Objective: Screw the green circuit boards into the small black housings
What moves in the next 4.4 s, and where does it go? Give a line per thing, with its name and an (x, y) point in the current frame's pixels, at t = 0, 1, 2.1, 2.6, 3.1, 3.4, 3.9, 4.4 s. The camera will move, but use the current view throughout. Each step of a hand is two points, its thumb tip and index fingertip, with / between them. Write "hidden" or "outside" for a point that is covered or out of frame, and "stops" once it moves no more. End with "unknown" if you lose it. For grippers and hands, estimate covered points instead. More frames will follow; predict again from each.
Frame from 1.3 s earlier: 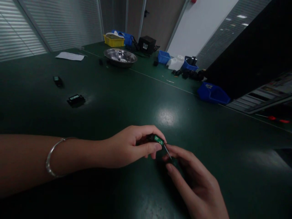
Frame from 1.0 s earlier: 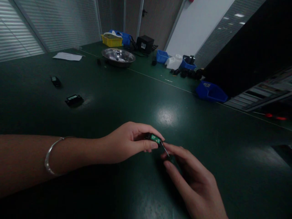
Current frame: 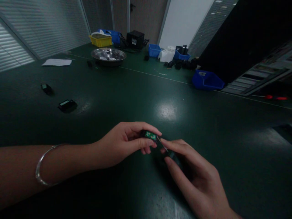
small black housing with green circuit board: (150, 136) (150, 137) (150, 139) (150, 133) (156, 137) (153, 134) (150, 132) (150, 135)
left hand: (154, 144)/(162, 136) (154, 145)/(162, 139) (155, 149)/(164, 142) (155, 136)/(164, 133) (154, 141)/(168, 130) (154, 142)/(161, 129) (155, 140)/(158, 133) (156, 144)/(159, 136)

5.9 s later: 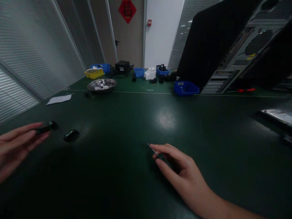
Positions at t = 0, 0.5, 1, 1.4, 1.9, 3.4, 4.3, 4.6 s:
small black housing with green circuit board: hidden hidden (87, 136) (141, 145) (137, 150) (137, 151) (133, 139) (137, 143)
screwdriver with dark green handle: (160, 157) (161, 158) (162, 159) (163, 159) (156, 160) stops
right hand: (158, 160)/(149, 148) (158, 161)/(150, 148) (159, 162)/(150, 150) (160, 161)/(151, 148) (156, 166)/(147, 157) (155, 168)/(143, 155) (154, 168)/(144, 156) (155, 166)/(145, 154)

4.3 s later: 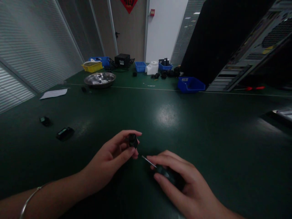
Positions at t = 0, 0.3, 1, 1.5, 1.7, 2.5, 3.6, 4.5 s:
small black housing with green circuit board: (133, 141) (137, 145) (139, 156) (139, 156) (139, 156) (136, 159) (139, 153) (139, 155)
left hand: (136, 147)/(140, 136) (140, 152)/(144, 148) (138, 159)/(151, 152) (139, 161)/(146, 158) (139, 160)/(146, 156) (139, 167)/(143, 163) (142, 161)/(146, 150) (138, 154)/(147, 151)
right hand: (156, 175)/(145, 162) (158, 173)/(146, 160) (159, 173)/(145, 160) (159, 174)/(145, 160) (158, 172)/(144, 159) (158, 180)/(140, 167) (159, 172)/(145, 157) (158, 173)/(145, 159)

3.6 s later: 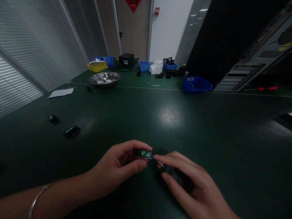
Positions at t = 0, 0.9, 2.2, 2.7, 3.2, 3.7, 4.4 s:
small black housing with green circuit board: (146, 154) (145, 156) (145, 158) (145, 158) (145, 159) (145, 158) (148, 165)
screwdriver with dark green handle: (167, 169) (166, 171) (166, 172) (166, 172) (166, 173) (165, 172) (165, 175)
left hand: (148, 163)/(153, 151) (144, 155)/(153, 153) (143, 157)/(152, 155) (142, 158)/(152, 155) (143, 158)/(151, 155) (143, 158)/(151, 153) (148, 170)/(154, 164)
right hand: (166, 174)/(152, 159) (164, 175)/(151, 161) (165, 178)/(150, 163) (165, 177)/(150, 163) (164, 179)/(150, 165) (164, 179)/(151, 165) (164, 182)/(151, 168)

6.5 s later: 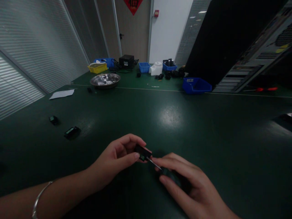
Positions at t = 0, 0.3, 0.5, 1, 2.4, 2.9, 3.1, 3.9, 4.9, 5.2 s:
small black housing with green circuit board: (143, 153) (143, 155) (142, 155) (143, 154) (144, 161) (144, 156) (144, 160) (146, 156) (146, 156) (146, 159)
left hand: (142, 155)/(146, 146) (145, 162)/(148, 153) (146, 163)/(147, 154) (146, 158)/(147, 151) (146, 165)/(148, 158) (144, 157)/(142, 149) (145, 164)/(147, 152) (144, 156)/(152, 148) (145, 155)/(150, 152) (145, 158)/(151, 153)
right hand: (162, 178)/(148, 163) (163, 179)/(148, 167) (163, 181)/(148, 168) (163, 177)/(150, 163) (163, 181)/(151, 169) (166, 177)/(155, 159) (167, 185)/(154, 168) (165, 176)/(152, 163) (164, 177)/(151, 163) (163, 178)/(151, 164)

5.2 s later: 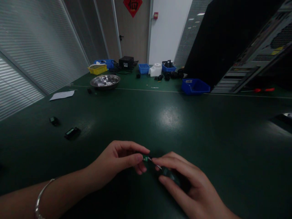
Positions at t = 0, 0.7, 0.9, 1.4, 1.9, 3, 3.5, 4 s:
small black housing with green circuit board: (145, 158) (145, 158) (143, 159) (143, 153) (147, 158) (151, 172) (147, 162) (144, 158)
screwdriver with dark green handle: (165, 172) (163, 172) (164, 169) (166, 168) (161, 185) (171, 172) (174, 163) (165, 169)
left hand: (144, 157)/(150, 153) (143, 158)/(147, 155) (143, 158)/(143, 157) (145, 157)/(149, 149) (144, 155)/(144, 154) (151, 188)/(160, 164) (146, 169)/(156, 158) (148, 166)/(154, 154)
right hand: (162, 177)/(150, 164) (161, 179)/(149, 167) (162, 175)/(151, 162) (163, 174)/(153, 161) (161, 191)/(144, 171) (162, 174)/(154, 172) (167, 167)/(161, 151) (163, 175)/(152, 162)

